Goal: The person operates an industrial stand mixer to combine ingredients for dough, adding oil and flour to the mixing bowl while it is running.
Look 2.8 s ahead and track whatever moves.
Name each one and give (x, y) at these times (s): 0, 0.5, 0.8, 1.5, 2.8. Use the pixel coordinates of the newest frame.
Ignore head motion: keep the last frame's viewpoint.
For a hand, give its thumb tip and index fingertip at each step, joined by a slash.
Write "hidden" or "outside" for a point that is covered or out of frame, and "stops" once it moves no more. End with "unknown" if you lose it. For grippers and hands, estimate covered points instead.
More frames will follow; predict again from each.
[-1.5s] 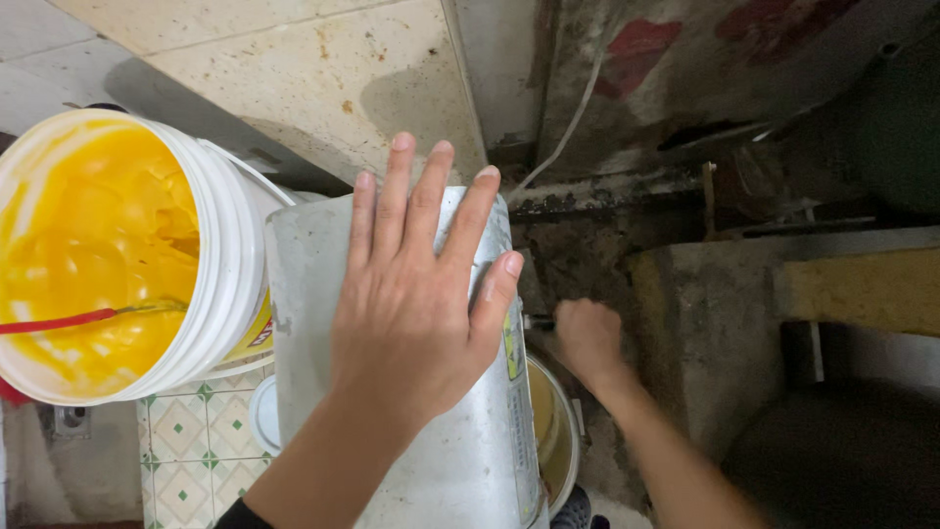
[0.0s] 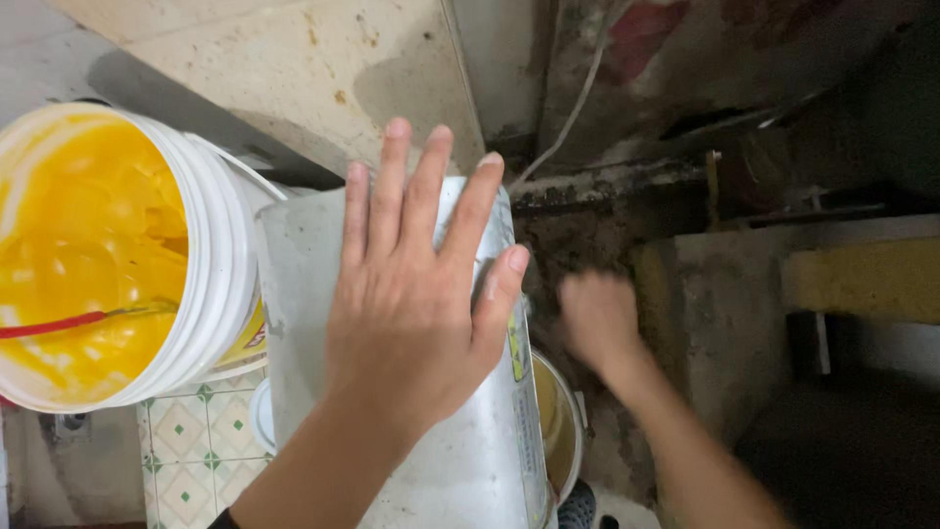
black mixer crank handle: (566, 312) (543, 291) (533, 267) (533, 267) hidden
left hand: (518, 251)/(491, 158) (516, 253)/(487, 159) (495, 239)/(463, 145) (559, 381)/(550, 288) outside
right hand: (566, 322)/(574, 309) (539, 308)/(550, 262) (582, 347)/(574, 316) outside outside

